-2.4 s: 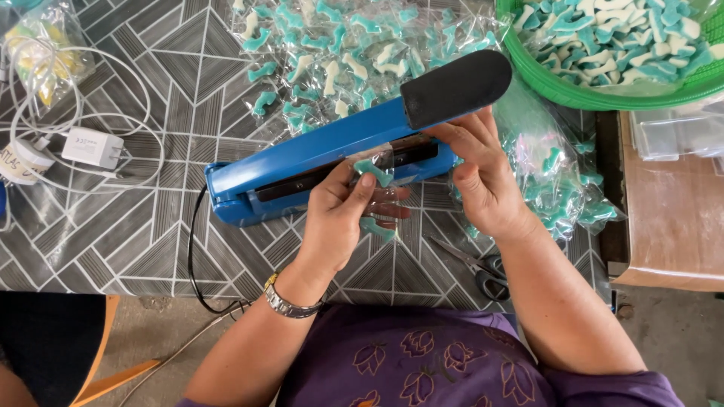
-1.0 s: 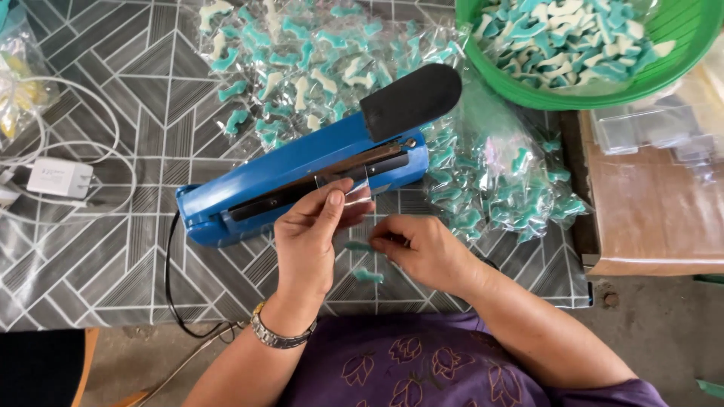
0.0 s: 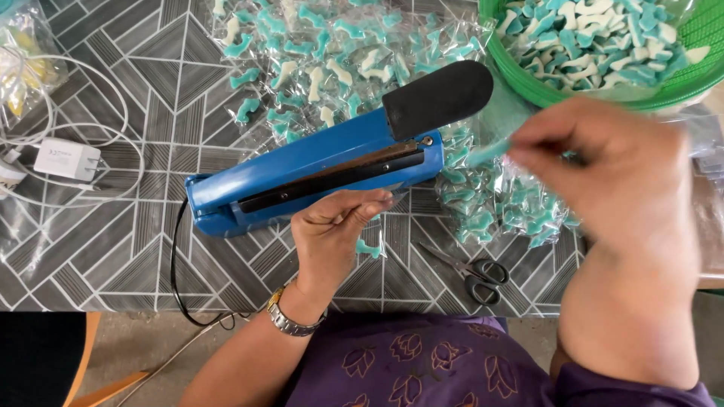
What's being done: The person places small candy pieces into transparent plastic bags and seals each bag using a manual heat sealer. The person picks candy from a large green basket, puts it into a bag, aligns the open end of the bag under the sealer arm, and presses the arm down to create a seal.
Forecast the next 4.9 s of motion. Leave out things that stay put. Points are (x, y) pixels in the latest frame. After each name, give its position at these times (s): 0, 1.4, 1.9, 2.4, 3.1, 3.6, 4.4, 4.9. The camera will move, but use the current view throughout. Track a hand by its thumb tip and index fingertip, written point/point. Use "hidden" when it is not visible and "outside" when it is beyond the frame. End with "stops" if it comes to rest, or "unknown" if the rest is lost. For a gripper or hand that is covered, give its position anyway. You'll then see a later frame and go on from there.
clear plastic bag strip with teal candies: (369, 223) (384, 240) (388, 240) (388, 244) (377, 236) (367, 227) (360, 217) (360, 218)
teal dolphin-shaped gummy candy: (489, 153) (403, 206) (401, 222) (390, 218) (374, 228) (368, 222) (349, 195) (353, 194)
left hand: (378, 210)/(378, 197) (386, 217)/(399, 200) (403, 243)/(392, 189) (402, 246)/(398, 222) (371, 214)/(374, 211) (351, 205)/(355, 210) (346, 200)/(354, 206) (364, 208)/(363, 231)
right hand: (512, 144)/(518, 130) (403, 200)/(407, 199) (414, 208)/(400, 207) (399, 225)/(393, 214) (387, 210)/(386, 209) (384, 198)/(389, 181) (342, 246)/(340, 170) (351, 239)/(340, 160)

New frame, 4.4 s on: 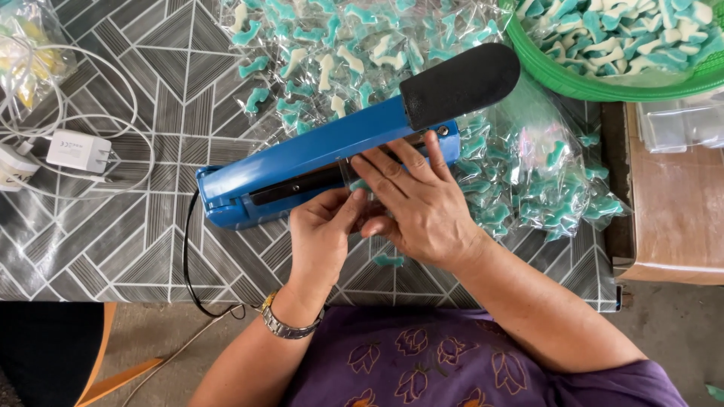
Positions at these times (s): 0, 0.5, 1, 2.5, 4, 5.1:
teal dolphin-shaped gummy candy: (362, 187) (366, 185) (381, 193) (376, 211) (368, 187) (361, 185)
left hand: (358, 191)/(367, 198) (377, 200)/(376, 223) (375, 199)/(384, 192) (361, 202)/(367, 202) (366, 212)/(357, 174) (375, 215)/(369, 197)
right hand: (356, 239)/(354, 161) (365, 231)/(353, 151) (398, 169)/(396, 158) (390, 185)/(377, 179) (361, 225)/(355, 146) (359, 224)/(352, 158)

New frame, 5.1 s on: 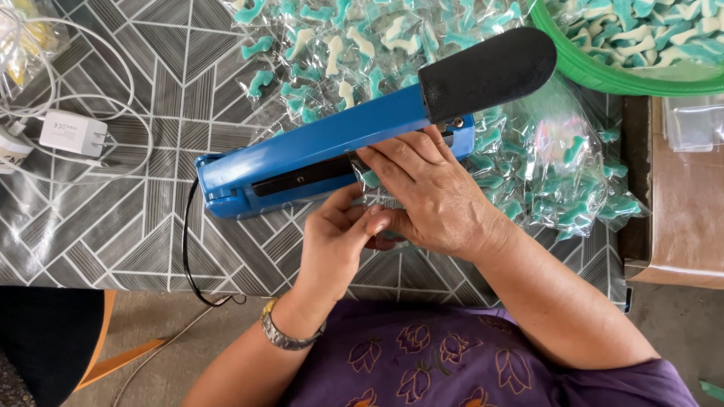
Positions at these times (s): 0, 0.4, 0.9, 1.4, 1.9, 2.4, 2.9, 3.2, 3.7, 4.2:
blue heat sealer with black-handled arm: (353, 131) (353, 131) (353, 131) (351, 143) (350, 150) (349, 151) (351, 147) stops
left hand: (385, 211)/(377, 191) (380, 202)/(376, 208) (379, 200)/(386, 197) (377, 198)/(383, 199) (378, 198)/(375, 202) (385, 208)/(388, 195) (368, 257)/(401, 192) (368, 261)/(409, 192) stops
right hand: (368, 222)/(363, 151) (364, 227)/(354, 143) (446, 244)/(445, 194) unknown

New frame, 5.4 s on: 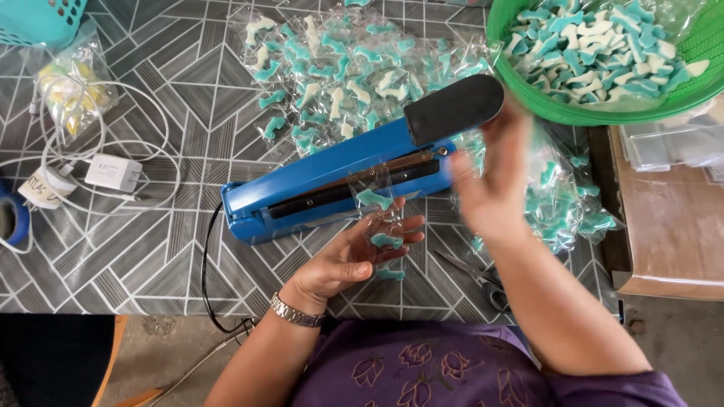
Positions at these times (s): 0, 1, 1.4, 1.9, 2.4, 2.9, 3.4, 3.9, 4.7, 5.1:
clear plastic bag strip with teal candies: (381, 224) (376, 225) (375, 227) (380, 226) (380, 235) (380, 237) (384, 241) (403, 252) (398, 240) (390, 234)
teal dolphin-shaped gummy candy: (374, 199) (367, 200) (366, 202) (374, 200) (374, 216) (380, 222) (387, 239) (391, 235) (398, 231) (387, 220)
left hand: (372, 271)/(401, 202) (378, 277)/(397, 211) (380, 274)/(397, 206) (373, 277)/(401, 207) (380, 266)/(400, 216) (387, 250)/(395, 227) (382, 224)/(382, 222) (395, 233)/(401, 234) (393, 233)/(387, 221) (396, 230)/(392, 227)
right hand: (460, 154)/(489, 91) (346, 239)/(349, 174) (341, 242)/(342, 178) (390, 159)/(384, 139) (383, 187)/(380, 181) (393, 202)/(397, 166) (403, 223)/(422, 180) (411, 245)/(432, 183) (408, 206)/(427, 172) (405, 217)/(407, 195)

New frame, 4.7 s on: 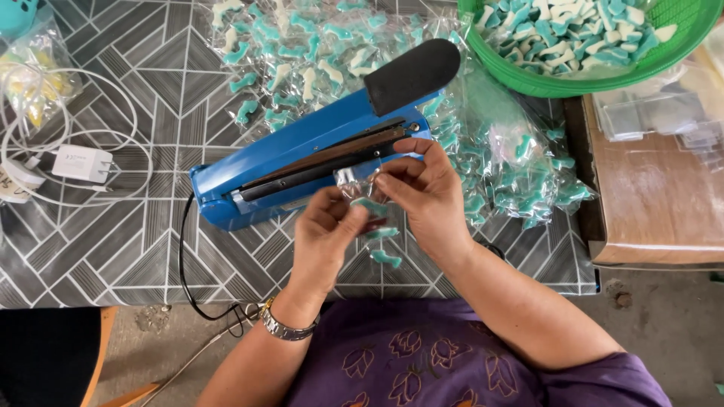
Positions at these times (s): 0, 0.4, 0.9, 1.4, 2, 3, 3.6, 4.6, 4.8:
clear plastic bag strip with teal candies: (371, 216) (364, 211) (371, 212) (370, 213) (371, 213) (381, 225) (613, 54) hidden hidden
teal dolphin-shaped gummy candy: (370, 207) (361, 197) (370, 196) (362, 194) (365, 196) (375, 210) hidden hidden hidden
left hand: (365, 208)/(360, 198) (369, 207)/(366, 205) (367, 201)/(367, 203) (364, 206)/(369, 214) (362, 208)/(362, 203) (367, 207)/(353, 211) (410, 253)/(414, 227) (392, 234)/(394, 218) (406, 237)/(412, 221)
right hand: (379, 182)/(397, 147) (377, 193)/(380, 172) (375, 210)/(378, 205) (374, 207)/(382, 213) (375, 209)/(382, 218) (390, 195)/(387, 201) (700, 3)/(668, 31) (438, 190)/(449, 168) (457, 174)/(470, 152)

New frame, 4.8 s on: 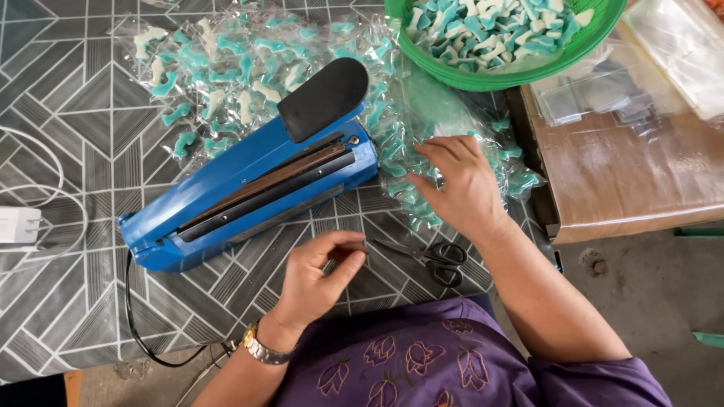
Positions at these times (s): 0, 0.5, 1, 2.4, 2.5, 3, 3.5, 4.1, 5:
clear plastic bag with one candy: hidden hidden hidden hidden hidden hidden hidden (447, 144) (301, 214)
left hand: (362, 251)/(365, 235) (411, 146)/(412, 151) (367, 122)/(369, 131) (396, 120)/(382, 124) (408, 147)/(400, 148) (413, 278)/(422, 250) (400, 295)/(408, 261) (393, 266)/(391, 228) (314, 228)/(323, 217)
right hand: (408, 179)/(418, 155) (398, 203)/(404, 163) (418, 190)/(421, 162) (411, 137)/(414, 134) (419, 137)/(414, 127) (391, 130)/(415, 94) (415, 128)/(417, 126) (467, 120)/(466, 126) (313, 173)/(320, 152)

